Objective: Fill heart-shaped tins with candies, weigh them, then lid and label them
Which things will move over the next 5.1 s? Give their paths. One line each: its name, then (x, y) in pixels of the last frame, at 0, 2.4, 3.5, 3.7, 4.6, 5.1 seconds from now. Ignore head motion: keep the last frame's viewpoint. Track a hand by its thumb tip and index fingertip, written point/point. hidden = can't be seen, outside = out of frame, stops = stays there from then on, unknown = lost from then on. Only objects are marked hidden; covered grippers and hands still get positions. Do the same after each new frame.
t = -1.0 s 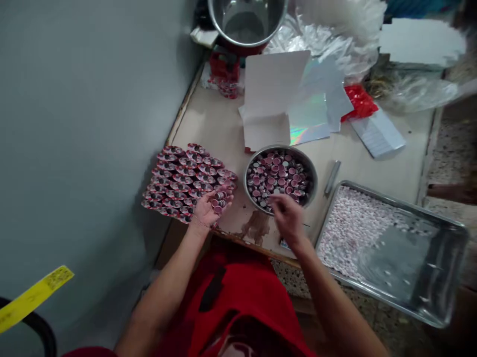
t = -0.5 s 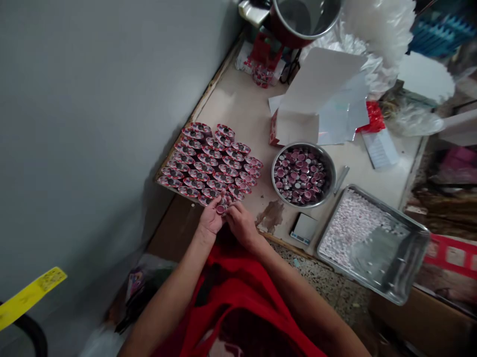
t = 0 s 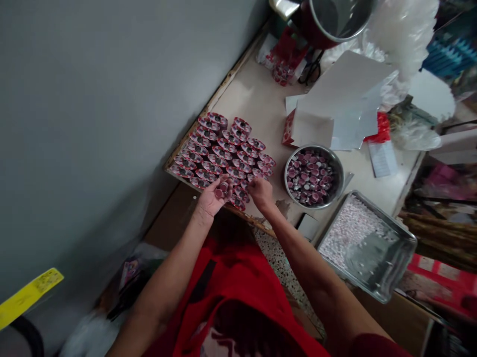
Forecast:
handful of small round pink lids: (221, 191) (234, 211) (217, 207) (213, 208) (201, 208) (202, 202)
left hand: (220, 180)/(226, 175) (237, 207)/(232, 206) (221, 205)/(217, 207) (220, 204)/(217, 205) (195, 200)/(203, 197) (195, 197)/(202, 190)
right hand: (251, 187)/(249, 187) (234, 211)/(237, 206) (240, 202)/(241, 201) (240, 202)/(242, 198) (222, 193)/(221, 192) (211, 197)/(209, 196)

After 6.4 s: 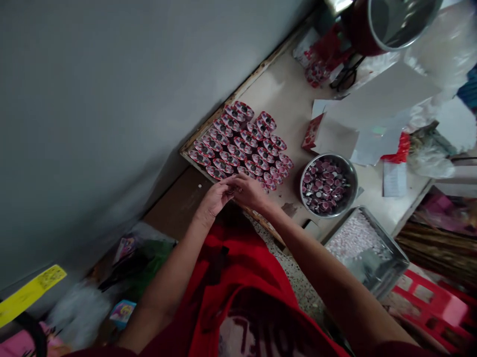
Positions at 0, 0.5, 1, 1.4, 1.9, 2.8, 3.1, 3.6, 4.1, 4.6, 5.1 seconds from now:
handful of small round pink lids: (227, 190) (228, 184) (230, 181) (232, 179) (247, 182) (234, 177) (245, 177) (240, 165) (243, 158) (244, 154) hidden
left hand: (234, 188)/(237, 178) (233, 174)/(231, 174) unknown
right hand: (237, 188)/(229, 184) (250, 171)/(246, 170) (247, 170)/(248, 161) (249, 173)/(249, 166) (258, 176)/(253, 174) (248, 173)/(242, 170) (266, 164)/(260, 161) (265, 157)/(262, 157) (260, 158)/(257, 156) (269, 152)/(266, 153) (274, 153)/(275, 146)

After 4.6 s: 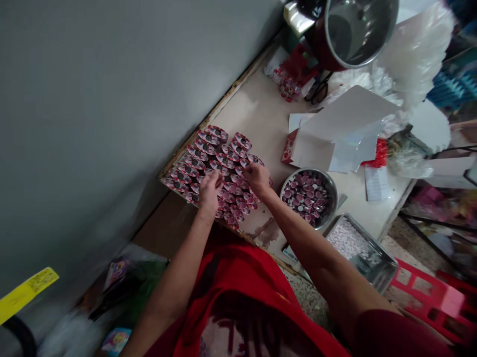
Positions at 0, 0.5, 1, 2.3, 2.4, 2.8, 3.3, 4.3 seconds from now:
handful of small round pink lids: hidden hidden hidden hidden (287, 202) (235, 184) (225, 176) (244, 187)
left hand: (217, 168)/(219, 173) (246, 187)/(244, 187) unknown
right hand: (247, 173)/(245, 173) (252, 173)/(253, 166) (308, 186)/(302, 183) (306, 204)/(298, 202) (304, 202)/(296, 200) (255, 166)/(251, 165) (249, 164)/(247, 161) (258, 171)/(254, 171)

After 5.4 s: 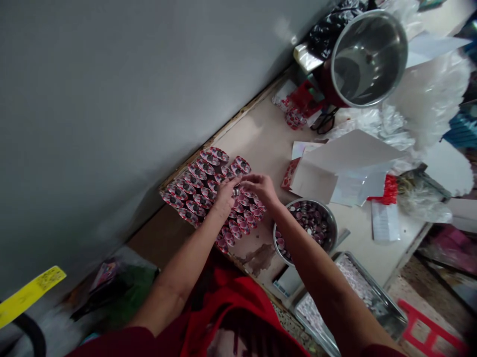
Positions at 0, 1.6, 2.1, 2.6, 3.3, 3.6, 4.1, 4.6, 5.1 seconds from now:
handful of small round pink lids: (235, 191) (223, 192) (215, 191) (213, 191) (209, 190) (214, 194) (208, 203) (204, 203) (208, 212)
left hand: (245, 175)/(239, 178) (230, 184)/(231, 175) (216, 184)/(224, 174) unknown
right hand: (240, 181)/(242, 180) (240, 180)/(238, 178) (240, 172)/(242, 164) (226, 190)/(223, 190) (232, 174)/(233, 168) (227, 175)/(228, 173) (227, 181)/(226, 181) (219, 184)/(220, 180) (220, 193)/(217, 192)

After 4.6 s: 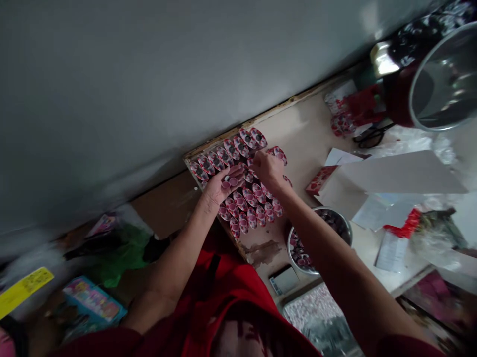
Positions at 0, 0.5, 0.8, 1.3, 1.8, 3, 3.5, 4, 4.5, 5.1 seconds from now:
handful of small round pink lids: (230, 181) (230, 191) (218, 186) (213, 195) (205, 193) (200, 199) (200, 191) (196, 194) (193, 194) (190, 200)
left hand: (229, 168)/(237, 166) (229, 182)/(235, 175) (217, 174)/(224, 168) (217, 182)/(223, 176) (206, 182)/(211, 178) (202, 189)/(210, 185) (202, 180)/(210, 175) (195, 185)/(197, 181) (190, 186)/(194, 182) (188, 191)/(191, 187)
right hand: (249, 167)/(249, 163) (248, 176)/(244, 175) (247, 170)/(247, 165) (223, 189)/(221, 188) (240, 176)/(238, 176) (231, 180)/(231, 181) (218, 185)/(217, 183) (225, 187)/(222, 188) (245, 170)/(243, 168) (238, 182)/(237, 178)

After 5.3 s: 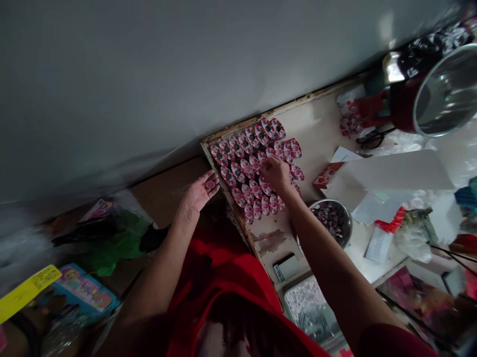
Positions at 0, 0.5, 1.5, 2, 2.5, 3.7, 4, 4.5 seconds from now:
left hand: (209, 176)/(212, 173) (207, 171)/(211, 168) (197, 191)/(198, 190) unknown
right hand: (262, 168)/(259, 165) (241, 171)/(240, 169) (233, 173)/(232, 174) (241, 182)/(249, 184) (234, 191)/(232, 186) (216, 147)/(221, 138) (324, 217)/(318, 212) (330, 231)/(329, 223)

